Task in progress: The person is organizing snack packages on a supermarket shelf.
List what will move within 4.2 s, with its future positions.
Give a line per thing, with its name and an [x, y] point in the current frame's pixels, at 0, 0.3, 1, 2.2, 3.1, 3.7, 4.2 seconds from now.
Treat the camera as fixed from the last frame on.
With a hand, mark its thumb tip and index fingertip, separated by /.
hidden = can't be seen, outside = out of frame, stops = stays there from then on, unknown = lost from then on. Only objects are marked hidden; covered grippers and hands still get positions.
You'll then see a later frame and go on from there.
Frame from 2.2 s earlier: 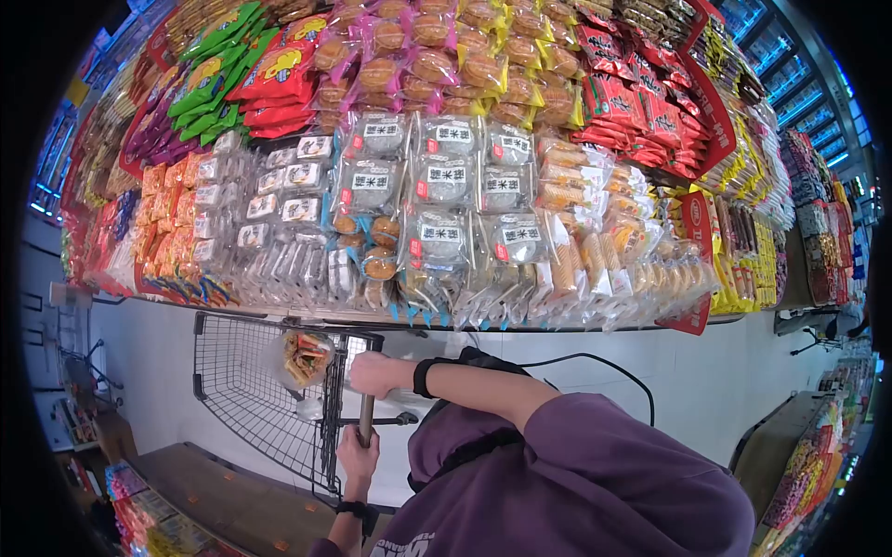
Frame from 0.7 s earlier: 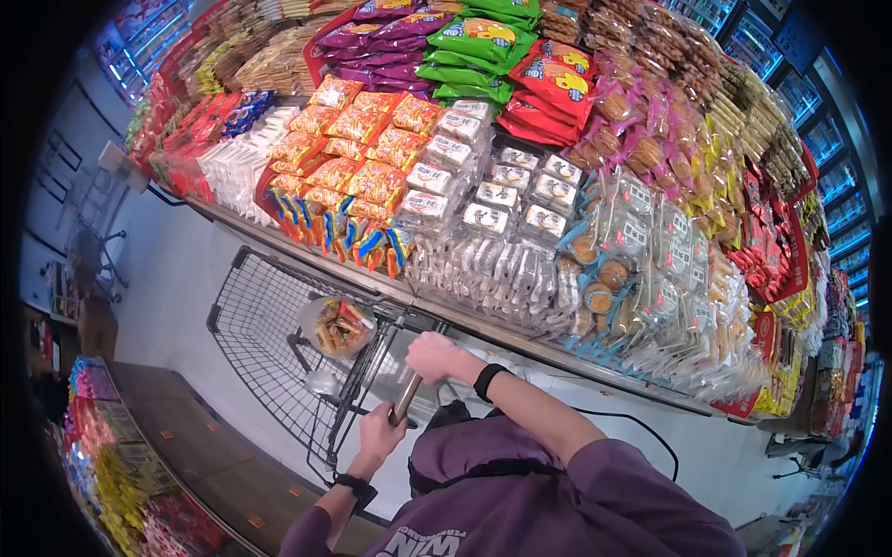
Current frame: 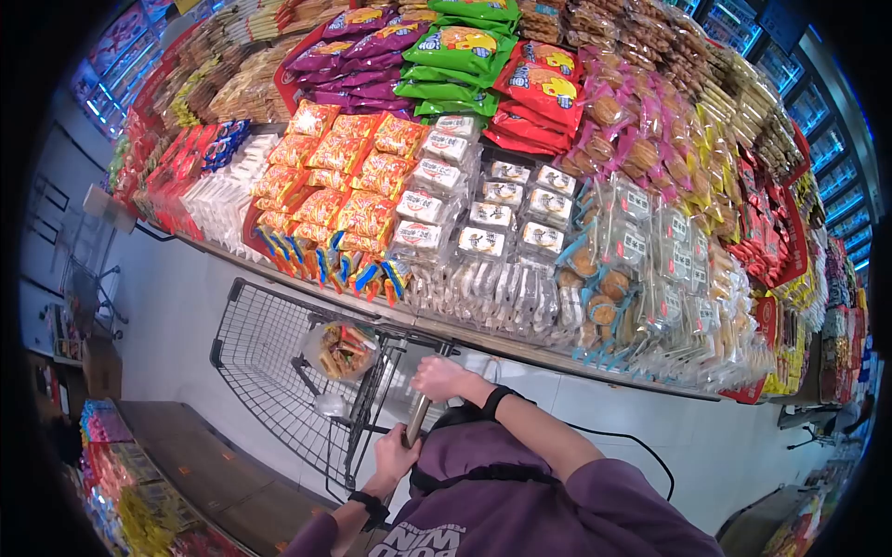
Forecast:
metal wire shopping cart: [314, 379] [307, 378] [286, 364] [286, 356] [300, 362] [309, 374] [304, 369]
orange-yellow snack packet: [400, 135] [400, 135] [338, 142] [398, 136] stops
right hand: [433, 394]/[428, 385] [417, 400]/[402, 386] [317, 159]/[322, 129] [408, 379]/[415, 374] [410, 381]/[420, 377] [433, 384]/[428, 379] [473, 381]/[471, 381]

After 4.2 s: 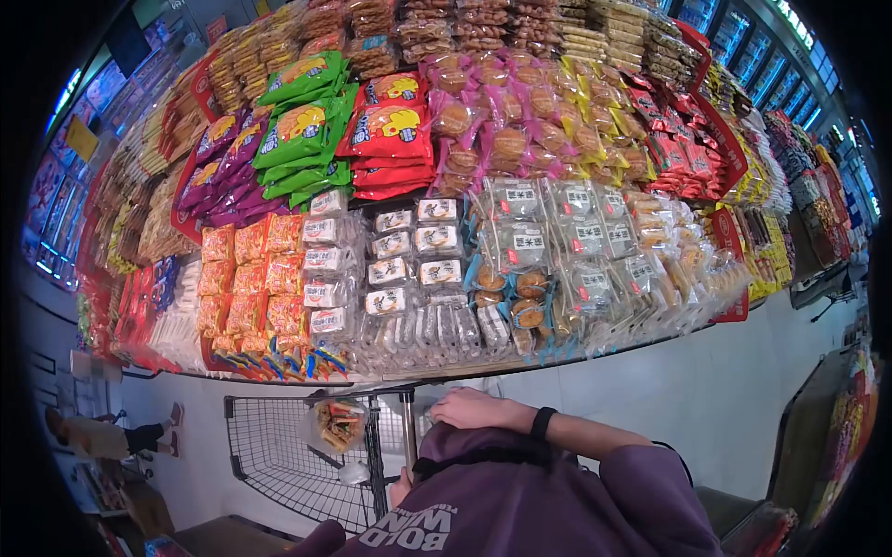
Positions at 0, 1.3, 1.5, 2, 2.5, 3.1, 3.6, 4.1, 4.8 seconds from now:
metal wire shopping cart: [309, 453] [276, 417] stops
left hand: [420, 478]/[406, 470] [480, 306]/[487, 285] [496, 224]/[483, 195] [462, 218]/[442, 174] [477, 184]/[462, 147] [481, 187]/[466, 147] [479, 182]/[467, 142] [505, 163]/[490, 122] [514, 148]/[497, 114]
right hand: [443, 417]/[443, 417] [537, 177]/[530, 155] [463, 121]/[463, 95] [449, 125]/[437, 90] [472, 108]/[462, 91] [496, 110]/[472, 73] [496, 119]/[477, 87] [523, 124]/[497, 87] [506, 70]/[509, 38]

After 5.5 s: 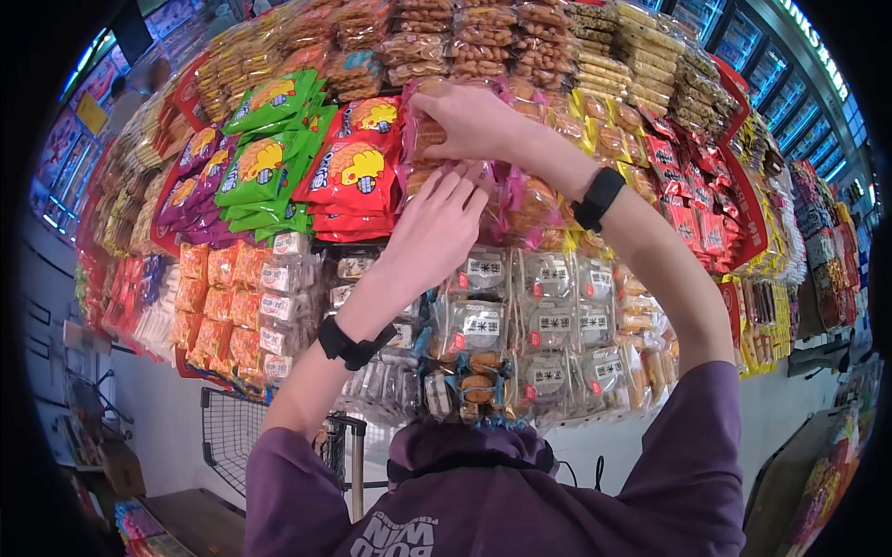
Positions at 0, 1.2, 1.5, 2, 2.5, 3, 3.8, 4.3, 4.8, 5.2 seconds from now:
pink-wrapped round pastry: hidden [528, 117] [544, 130] [537, 110] [533, 114] stops
left hand: [469, 221]/[479, 180] [488, 220]/[482, 157] [537, 226]/[529, 174] [501, 202]/[483, 137] [516, 210]/[501, 141] [513, 225]/[511, 139] [518, 214]/[511, 140] [521, 216]/[537, 182] [529, 229]/[536, 176] [469, 224]/[459, 150]
right hand: [429, 149]/[422, 108] [558, 131]/[541, 85] [543, 145]/[528, 102] [524, 115]/[511, 96] [531, 134]/[525, 108] [529, 218]/[513, 178] [570, 221]/[555, 180] [574, 220]/[564, 182] [539, 163]/[533, 130] [505, 168]/[483, 125]

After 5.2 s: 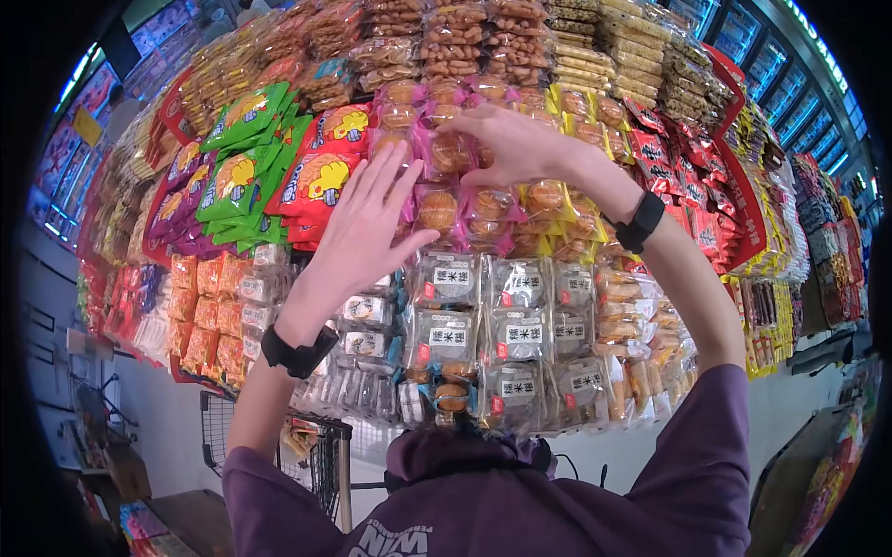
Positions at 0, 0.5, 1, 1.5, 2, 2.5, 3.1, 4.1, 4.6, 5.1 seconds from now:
left hand: [430, 234]/[415, 158] [446, 220]/[400, 136] [446, 221]/[431, 141] [449, 220]/[433, 138] unknown
right hand: [470, 172]/[446, 129] [448, 168]/[435, 123] [499, 128]/[488, 98] [491, 82]/[484, 63] [476, 98]/[470, 86] [563, 60]/[539, 48] [631, 177]/[619, 140] [625, 234]/[632, 211] [609, 243]/[617, 229] [623, 190]/[620, 170]

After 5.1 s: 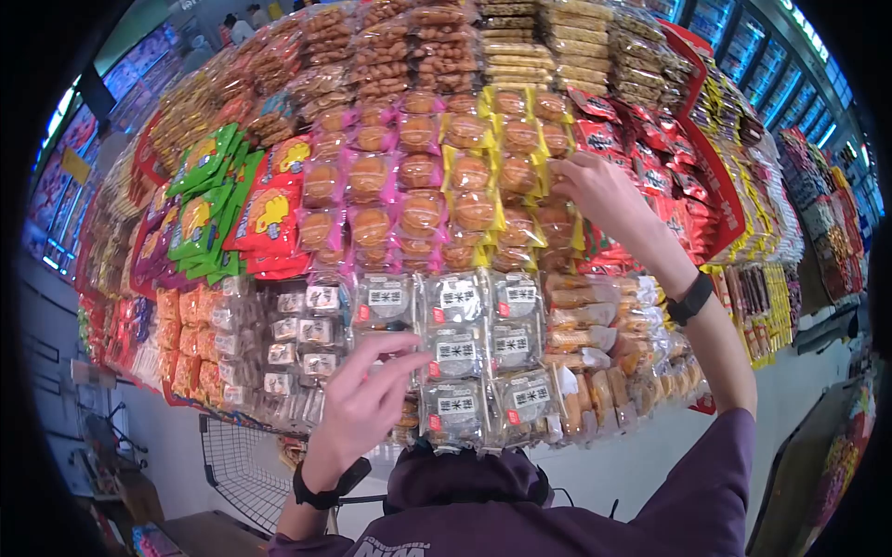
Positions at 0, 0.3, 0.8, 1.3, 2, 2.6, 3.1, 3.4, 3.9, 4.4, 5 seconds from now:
metal wire shopping cart: [258, 466] [258, 466] [258, 466] [258, 466] [263, 485] [266, 487] [276, 499] [281, 509] [286, 514] [282, 508] [271, 502]
left hand: [411, 368]/[425, 355] [398, 418]/[404, 409] [330, 508]/[326, 494] [320, 492]/[300, 478] [311, 513]/[293, 498] [324, 530]/[309, 516] [317, 530]/[298, 517] [290, 547]/[274, 530] [310, 551]/[299, 542] [308, 556]/[306, 552] [284, 479]/[286, 474]
right hand: [562, 188]/[557, 167] [581, 192]/[575, 176] [577, 368]/[574, 370] [456, 383]/[452, 368] [310, 504]/[288, 486] [305, 498]/[298, 472] [322, 494]/[313, 484] [339, 514]/[333, 506] [347, 526]/[343, 519] [340, 506]/[341, 497] [332, 499]/[332, 499]

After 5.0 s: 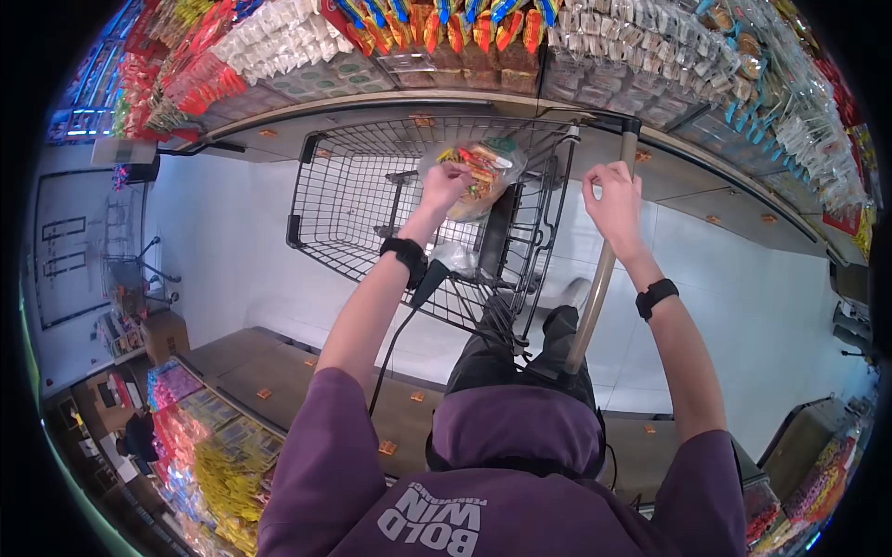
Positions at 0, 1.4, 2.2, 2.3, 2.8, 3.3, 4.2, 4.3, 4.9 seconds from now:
metal wire shopping cart: [425, 223] [433, 219] [563, 264] [543, 251] [533, 218] [575, 196] [653, 221] [658, 223] [700, 213]
red jujube snack packet: [477, 160] [489, 181] [777, 259] [793, 255] [841, 216] hidden hidden hidden hidden
left hand: [467, 178]/[469, 172] [466, 170]/[465, 180] [648, 231]/[624, 213] [613, 251]/[597, 228] [584, 251]/[565, 246] [621, 229]/[606, 229] [683, 268]/[672, 280] [688, 275]/[678, 286] [718, 276]/[712, 289]
right hand: [589, 182]/[590, 182] [580, 180]/[585, 180] [803, 294]/[799, 270] [815, 290]/[814, 264] [863, 233]/[855, 208] unknown

